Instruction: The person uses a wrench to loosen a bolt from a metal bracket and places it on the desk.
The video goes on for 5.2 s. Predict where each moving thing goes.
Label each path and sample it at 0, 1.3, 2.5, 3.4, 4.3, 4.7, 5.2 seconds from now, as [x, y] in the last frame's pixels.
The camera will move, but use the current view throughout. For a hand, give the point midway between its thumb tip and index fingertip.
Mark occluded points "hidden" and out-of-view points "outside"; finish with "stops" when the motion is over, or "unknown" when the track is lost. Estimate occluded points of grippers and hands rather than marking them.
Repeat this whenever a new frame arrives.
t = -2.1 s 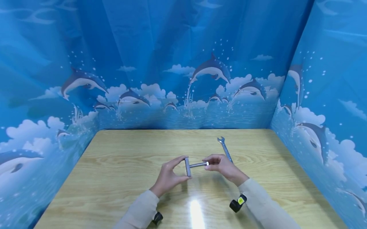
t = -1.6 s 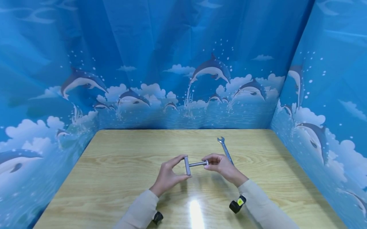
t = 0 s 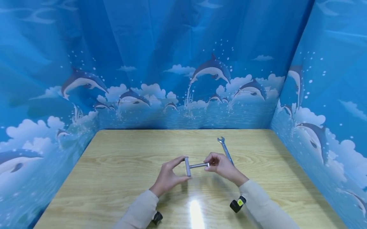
square metal bracket with holes: [188, 167] [188, 168] [188, 169] [189, 170] [171, 162] [168, 161] [168, 158]
long silver bolt: [200, 165] [199, 166] [200, 167] [200, 169] [215, 160] [214, 159] [209, 156]
left hand: [189, 167] [189, 169] [188, 170] [189, 171] [173, 162] [169, 160] [165, 157]
right hand: [204, 167] [203, 167] [204, 165] [205, 169] [220, 160] [218, 160] [211, 159]

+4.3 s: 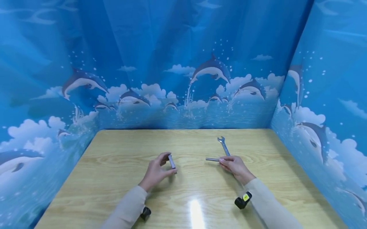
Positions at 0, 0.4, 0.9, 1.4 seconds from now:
square metal bracket with holes: [171, 162] [168, 160] [168, 157] [176, 153]
long silver bolt: [215, 160] [214, 158] [209, 156] [203, 153]
left hand: [173, 161] [170, 160] [165, 156] [172, 154]
right hand: [220, 160] [218, 160] [211, 159] [205, 158]

